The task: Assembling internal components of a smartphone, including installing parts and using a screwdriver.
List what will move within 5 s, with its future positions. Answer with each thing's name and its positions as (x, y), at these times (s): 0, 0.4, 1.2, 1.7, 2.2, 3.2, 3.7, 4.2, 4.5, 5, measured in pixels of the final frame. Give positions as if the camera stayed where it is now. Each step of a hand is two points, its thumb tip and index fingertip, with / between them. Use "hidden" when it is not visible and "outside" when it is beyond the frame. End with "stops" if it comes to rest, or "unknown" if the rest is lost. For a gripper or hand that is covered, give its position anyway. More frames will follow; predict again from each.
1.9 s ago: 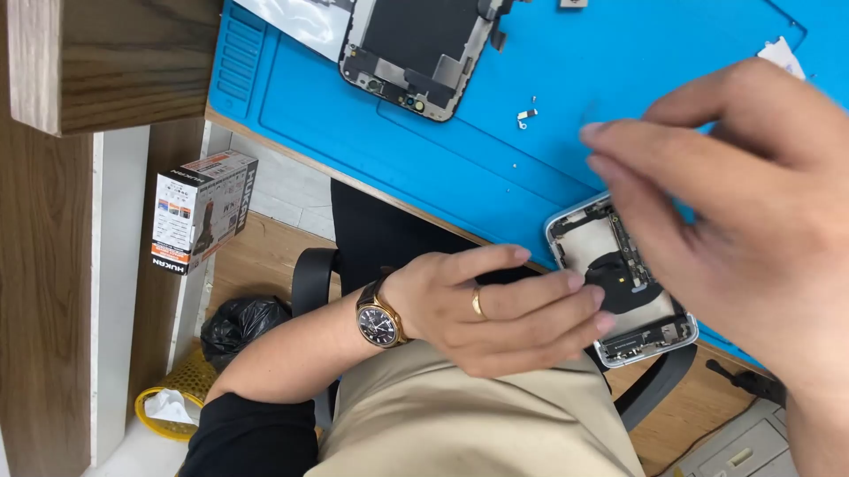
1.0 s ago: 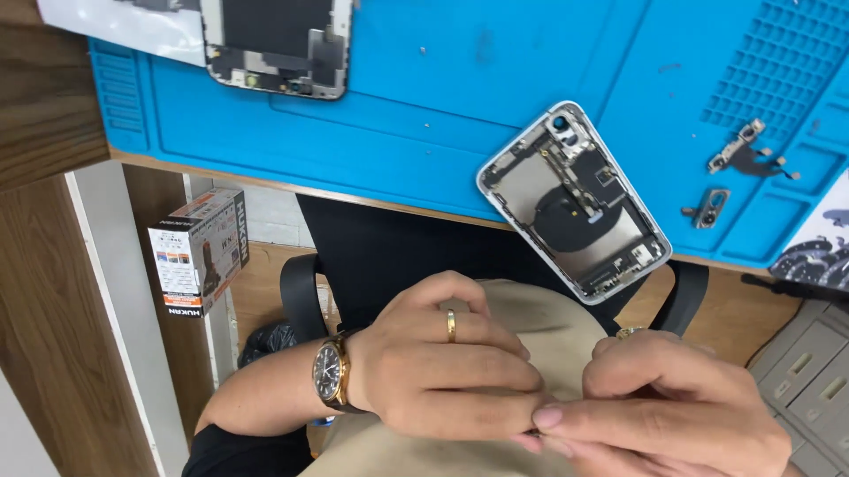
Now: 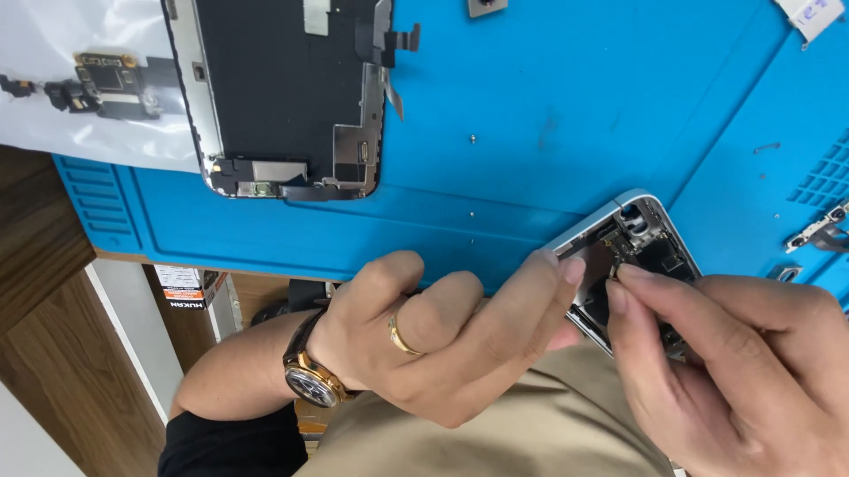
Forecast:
open white phone housing: (629, 272) (625, 272) (632, 271) (638, 269) (652, 267) (637, 293) (640, 289) (619, 285) (612, 276) (611, 279)
small metal bracket: (614, 272) (603, 239) (614, 231) hidden hidden hidden hidden hidden hidden hidden
silver precision screwdriver: hidden hidden hidden hidden hidden outside outside (774, 104) (600, 57) (578, 87)
tiny screw: (472, 138) (472, 138) (472, 138) (472, 138) (472, 138) (472, 138) (472, 138) (472, 138) (472, 138) (442, 136)
left hand: (588, 350)/(579, 267) (569, 322)/(558, 239) (584, 317)/(586, 221) (590, 316)/(587, 229) (613, 332)/(621, 247) (646, 386)/(666, 298) (616, 382)/(628, 305) (565, 367)/(558, 269) (540, 363)/(540, 242) (541, 365)/(533, 240)
right hand: (613, 286)/(637, 269) (609, 243)/(625, 238) (619, 235)/(629, 234) (603, 227)/(627, 243) (610, 292)/(629, 255) outside unknown

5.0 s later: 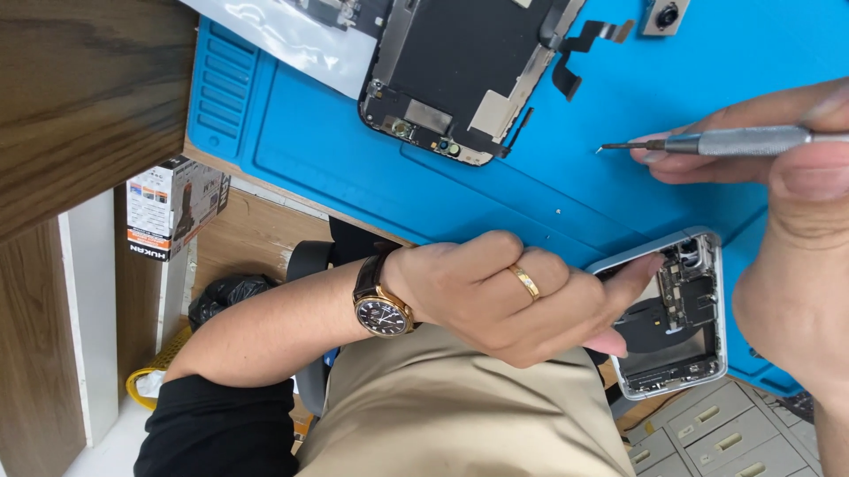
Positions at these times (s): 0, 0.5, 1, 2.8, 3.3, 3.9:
open white phone housing: (659, 315) (651, 303) (653, 300) (641, 308) (644, 316) (657, 331)
silver precision screwdriver: (736, 142) (773, 373) (752, 367) (763, 346) (762, 329) (751, 334)
left hand: (632, 368)/(651, 258) (633, 353)/(648, 246) (635, 349)/(655, 245) (605, 363)/(621, 262) (610, 366)/(627, 272) (629, 388)/(652, 304)
right hand: (798, 156)/(699, 145) (780, 338)/(767, 337) (704, 345)/(775, 366) (766, 418)/(802, 352) (748, 411)/(755, 320) (710, 350)/(776, 328)

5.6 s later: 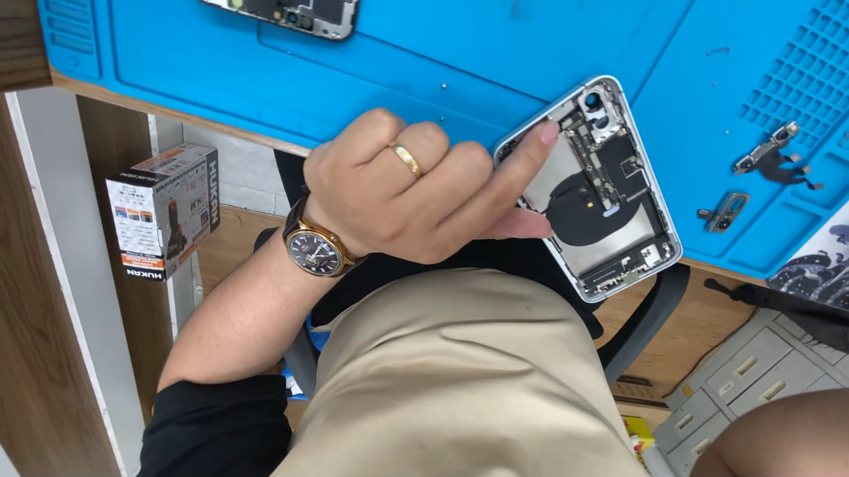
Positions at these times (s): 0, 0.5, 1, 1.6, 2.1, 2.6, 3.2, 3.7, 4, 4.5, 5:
open white phone housing: (589, 189) (601, 190) (595, 192) (583, 186) (579, 181) (579, 181) (579, 181) (574, 181) (571, 181) (572, 175) (571, 172)
front camera module with flex cables: (772, 154) (772, 154) (682, 151) (566, 147) (557, 152) (549, 148) (549, 140) (548, 142) stops
left hand: (553, 238)/(550, 126) (582, 237)/(583, 137) (553, 260)/(540, 170) (529, 224)/(513, 167) (497, 253)/(472, 185) (471, 244)/(445, 200) (464, 217)/(456, 165) (503, 186)/(494, 151) (497, 189)/(489, 149) (496, 186)/(491, 148) (486, 180)/(479, 157)

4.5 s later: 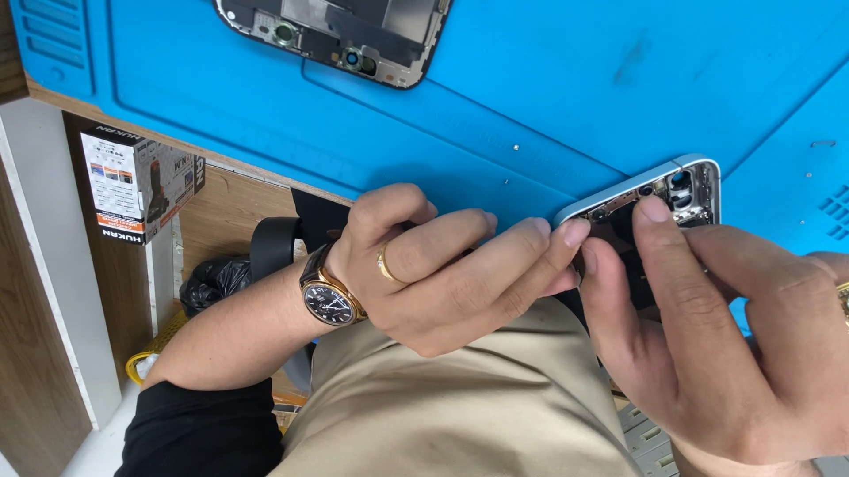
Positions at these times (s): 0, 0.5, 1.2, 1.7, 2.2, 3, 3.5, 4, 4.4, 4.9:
open white phone housing: (642, 245) (642, 243) (646, 240) (651, 240) (653, 236) (651, 233) (650, 242) (597, 403) (576, 458) (601, 444)
front camera module with flex cables: (621, 208) (615, 205) (623, 206) (625, 206) (635, 202) (633, 204) (629, 205) (626, 367) hidden hidden
left hand: (574, 274)/(580, 235) (565, 268)/(561, 239) (536, 258)/(565, 230) (546, 247)/(565, 223) (544, 242)/(559, 213) (549, 248)/(560, 210) (569, 360)/(571, 309) outside outside (607, 469)/(605, 454)
right hand: (594, 250)/(645, 201) (596, 219)/(642, 209) (594, 220)/(649, 198) (599, 223)/(653, 199) (604, 208)/(640, 205) (607, 212)/(617, 212) (640, 267)/(668, 253) (798, 452)/(845, 374) (610, 436)/(603, 411) (623, 430)/(620, 413)

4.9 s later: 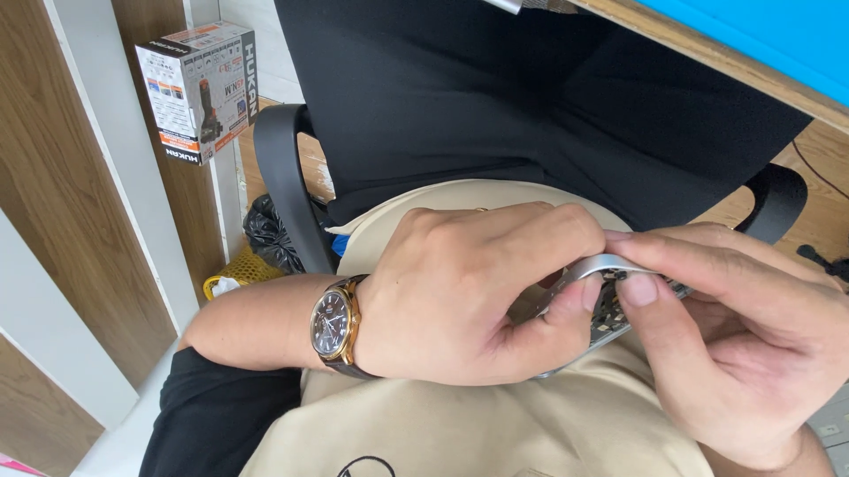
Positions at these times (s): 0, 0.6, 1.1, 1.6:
open white phone housing: (604, 307) (614, 324) (606, 324) (603, 311)
left hand: (574, 278)/(577, 263) (590, 300)/(594, 288) (583, 297)/(584, 298) (578, 289)/(575, 277)
right hand: (627, 265)/(624, 240) (637, 294)/(625, 260) (630, 298)/(618, 266) (632, 285)/(627, 252)

